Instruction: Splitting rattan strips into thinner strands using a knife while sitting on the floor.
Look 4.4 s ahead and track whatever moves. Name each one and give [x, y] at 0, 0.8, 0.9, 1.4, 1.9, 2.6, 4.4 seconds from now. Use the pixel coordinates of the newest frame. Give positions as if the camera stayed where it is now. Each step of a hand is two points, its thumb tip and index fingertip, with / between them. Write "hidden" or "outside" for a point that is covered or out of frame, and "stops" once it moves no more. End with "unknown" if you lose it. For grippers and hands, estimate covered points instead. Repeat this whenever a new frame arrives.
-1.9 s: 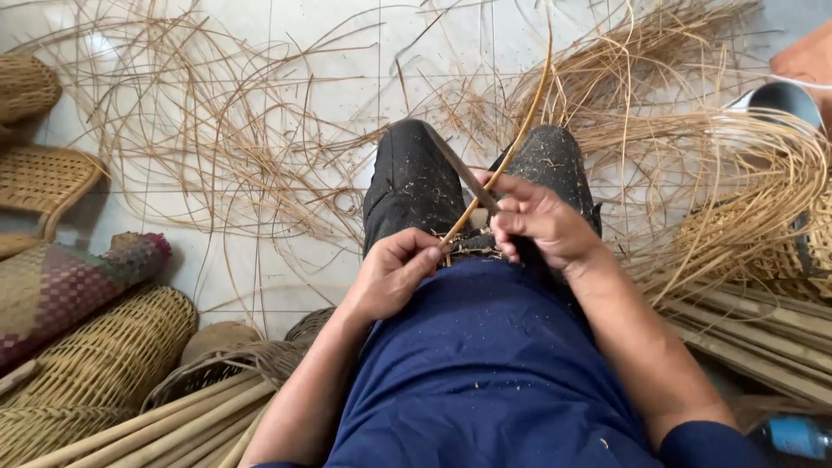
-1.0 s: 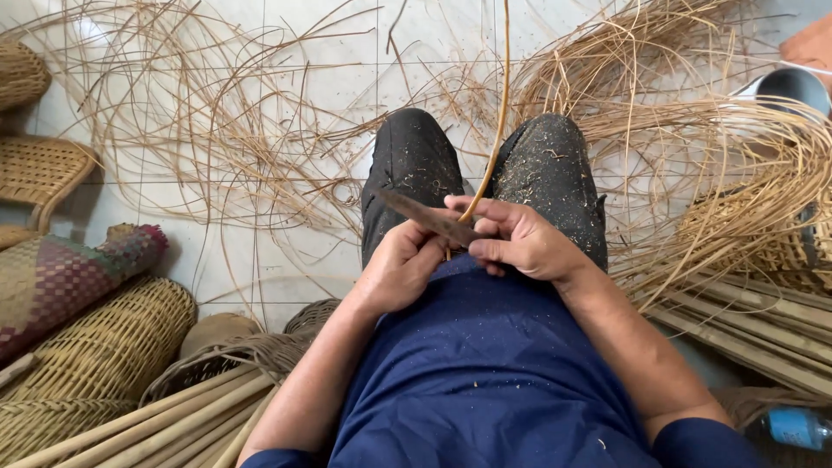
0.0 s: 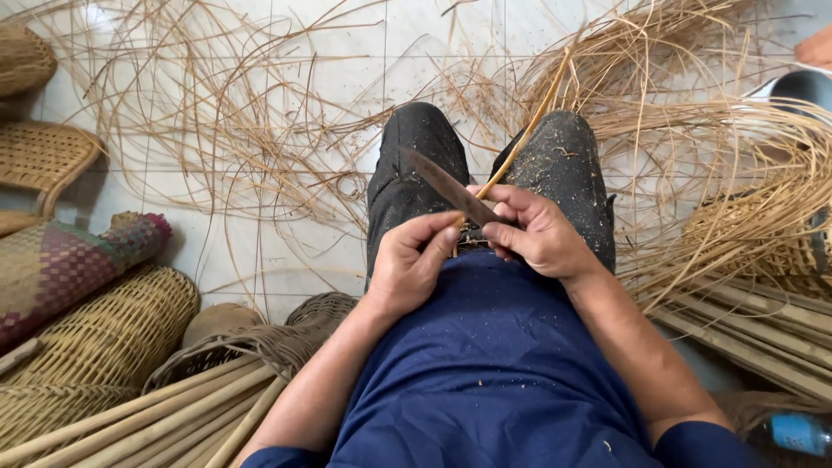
knife with black handle: [460, 198] [500, 208] [490, 204] [430, 211] [468, 247] [647, 132] [571, 190]
long thin rattan strip: [517, 148] [555, 130] [549, 119] [528, 106] [457, 66] [299, 282] [472, 239]
left hand: [458, 233]/[465, 220] [315, 239]/[332, 239] [286, 237]/[304, 229] [552, 306]/[583, 283] [445, 146]/[466, 132] [269, 300]/[273, 299] [716, 416]/[755, 397]
right hand: [486, 229]/[474, 190] [521, 239]/[506, 193] [516, 237]/[501, 196] [501, 241]/[475, 232] [491, 282]/[475, 237] [615, 177]/[603, 151] [539, 221]/[533, 191]

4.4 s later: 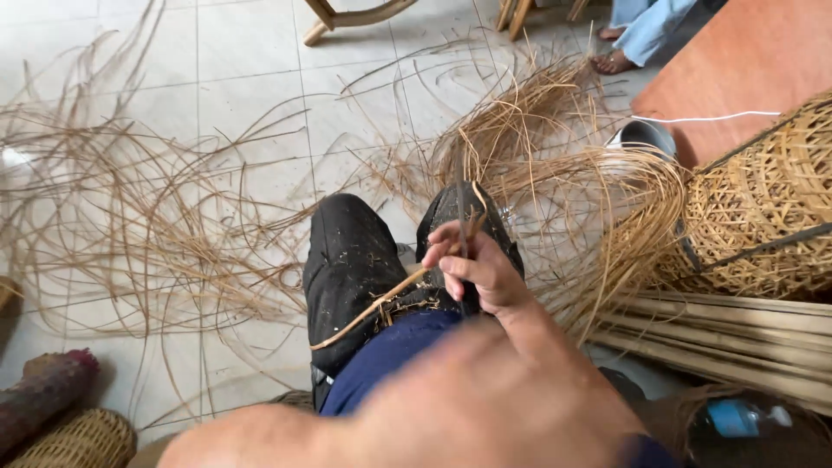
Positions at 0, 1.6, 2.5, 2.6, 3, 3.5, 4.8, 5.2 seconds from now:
knife with black handle: [464, 234] [508, 196] [385, 270] [383, 271] [418, 207] [458, 203] [439, 242] [433, 268]
long thin rattan strip: [390, 294] [349, 257] [359, 270] [372, 257] [371, 283] [370, 291] [368, 319] [402, 269]
left hand: [573, 408]/[597, 385] [57, 450]/[50, 440] [333, 310]/[333, 299] [346, 311]/[349, 303] [304, 373]/[313, 373] [236, 413]/[242, 415] [518, 300]/[514, 285] [395, 304]/[397, 275]
right hand: [445, 266]/[434, 241] [483, 219]/[477, 209] [396, 296]/[375, 277] [390, 298]/[371, 275] [403, 241]/[390, 225] [432, 201]/[431, 194] [415, 234]/[417, 225] [402, 259]/[404, 246]

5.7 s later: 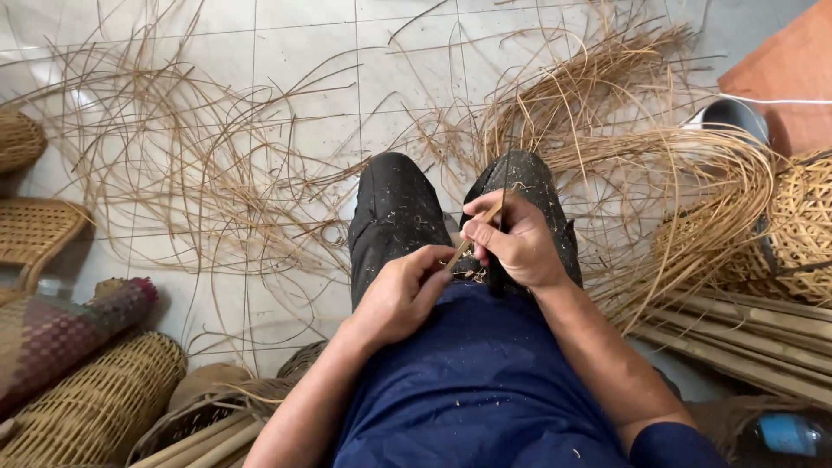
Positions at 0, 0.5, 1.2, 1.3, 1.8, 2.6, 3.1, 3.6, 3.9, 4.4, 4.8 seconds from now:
knife with black handle: [499, 221] [429, 250] [477, 213] [569, 211] [493, 206] [488, 208] [436, 250] [425, 257] [534, 243] [603, 212] [522, 194]
long thin rattan strip: [463, 247] [465, 232] [452, 258] [445, 260] [457, 246] [421, 260] [464, 232] [480, 223] [458, 209] [437, 235] [490, 208]
left hand: [445, 278]/[453, 257] [441, 260]/[446, 271] [423, 293]/[434, 293] [411, 297]/[421, 297] [421, 283]/[429, 280] [399, 274]/[398, 267] [418, 279]/[428, 277] [425, 285]/[428, 294] [407, 284]/[416, 296] [398, 298]/[404, 307] [417, 280]/[427, 277]
right hand: [467, 222]/[468, 208] [462, 281]/[438, 237] [501, 245]/[480, 203] [552, 196]/[541, 148] [509, 246]/[491, 203] [504, 236]/[499, 197] [469, 278]/[445, 231] [463, 281]/[441, 244] [510, 232]/[491, 196] [591, 169]/[575, 122] [520, 219]/[499, 178]

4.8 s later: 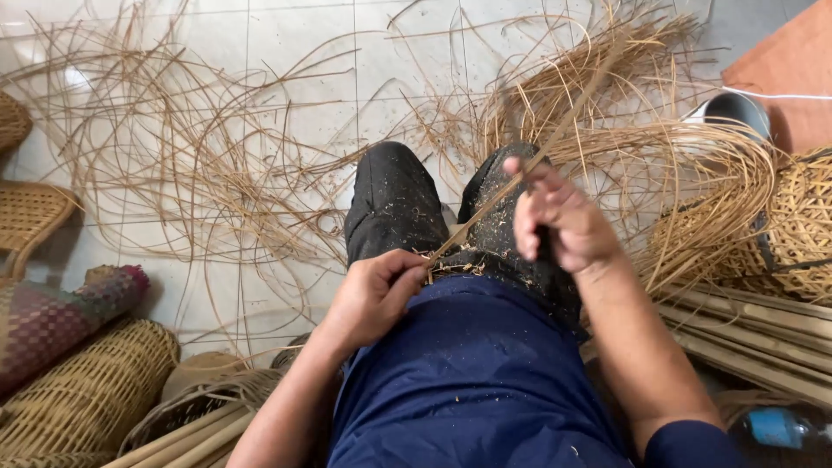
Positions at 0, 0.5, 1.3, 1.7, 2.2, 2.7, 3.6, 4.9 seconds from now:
knife with black handle: [526, 189] [481, 206] [476, 209] [456, 216] [437, 244] [519, 180] [567, 209] [421, 258]
long thin rattan strip: [494, 202] [506, 206] [500, 206] [489, 200] [459, 235] [478, 227] [483, 221] [473, 216]
left hand: [419, 274]/[429, 270] [420, 291]/[429, 299] [413, 306]/[421, 312] [403, 303]/[415, 307] [421, 285]/[430, 288] [429, 275]/[432, 277] [411, 298]/[416, 301] [440, 268]/[449, 277]
right hand: [524, 214]/[504, 172] [503, 234]/[486, 196] [499, 252]/[473, 216] [484, 240]/[468, 209] [470, 271]/[454, 250] [520, 210]/[503, 185] [555, 191]/[534, 153] [453, 283]/[430, 237]

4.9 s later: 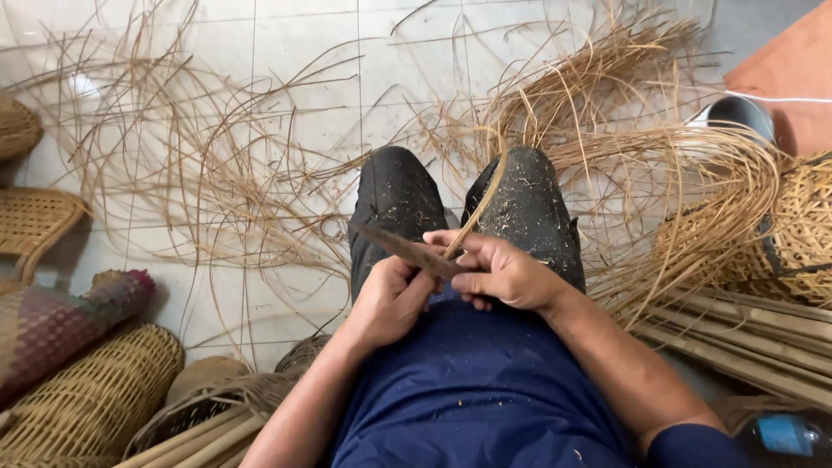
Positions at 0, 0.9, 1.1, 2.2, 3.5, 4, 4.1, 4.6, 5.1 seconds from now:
knife with black handle: [422, 256] [414, 253] [414, 253] [410, 243] [437, 242] [546, 251] [439, 252] [462, 228] [416, 253]
long thin rattan strip: [474, 214] [467, 215] [467, 217] [454, 216] [442, 220] [436, 225] [463, 212] [474, 208] [481, 200]
left hand: [441, 266]/[450, 276] [444, 276]/[445, 278] [444, 279]/[441, 280] [434, 266]/[432, 277] [405, 279]/[417, 277] [402, 277]/[417, 272] [419, 272]/[435, 272] [417, 267]/[427, 270] [424, 273]/[430, 291]
right hand: [454, 282]/[431, 235] [447, 280]/[432, 239] [447, 279]/[427, 245] [440, 271]/[439, 239] [478, 270]/[451, 235] [527, 226]/[500, 203] [482, 265]/[454, 234] [483, 247]/[456, 210] [453, 279]/[434, 238]

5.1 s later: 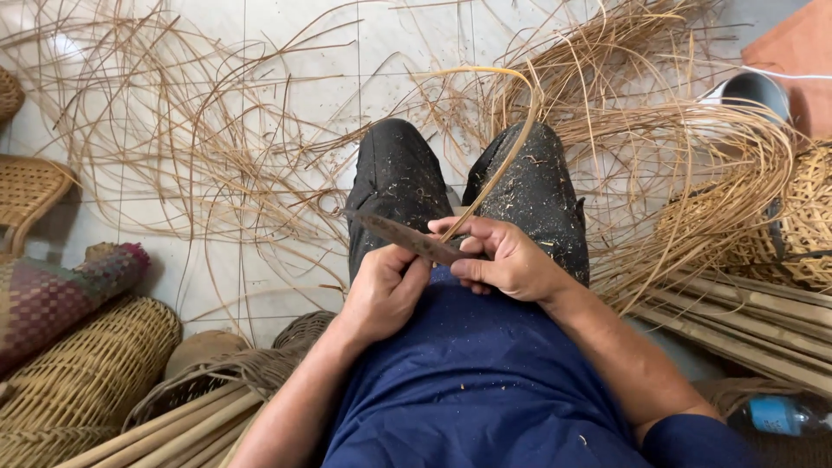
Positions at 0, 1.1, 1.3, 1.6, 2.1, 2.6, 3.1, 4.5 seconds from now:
knife with black handle: [419, 242] [442, 231] [424, 241] [433, 236] [429, 228] [427, 224] [453, 211] [500, 161]
left hand: [427, 262]/[433, 281] [439, 265]/[453, 251] [447, 255]/[463, 246] [455, 258]/[466, 255] [446, 250]/[446, 258] [444, 246]/[444, 259] [448, 259]/[443, 251] [421, 273]/[430, 277]
right hand: [456, 269]/[438, 226] [468, 257]/[452, 219] [462, 268]/[442, 220] [468, 264]/[450, 219] [455, 258]/[445, 227] [454, 261]/[465, 224] [483, 250]/[483, 219] [512, 205]/[493, 168]

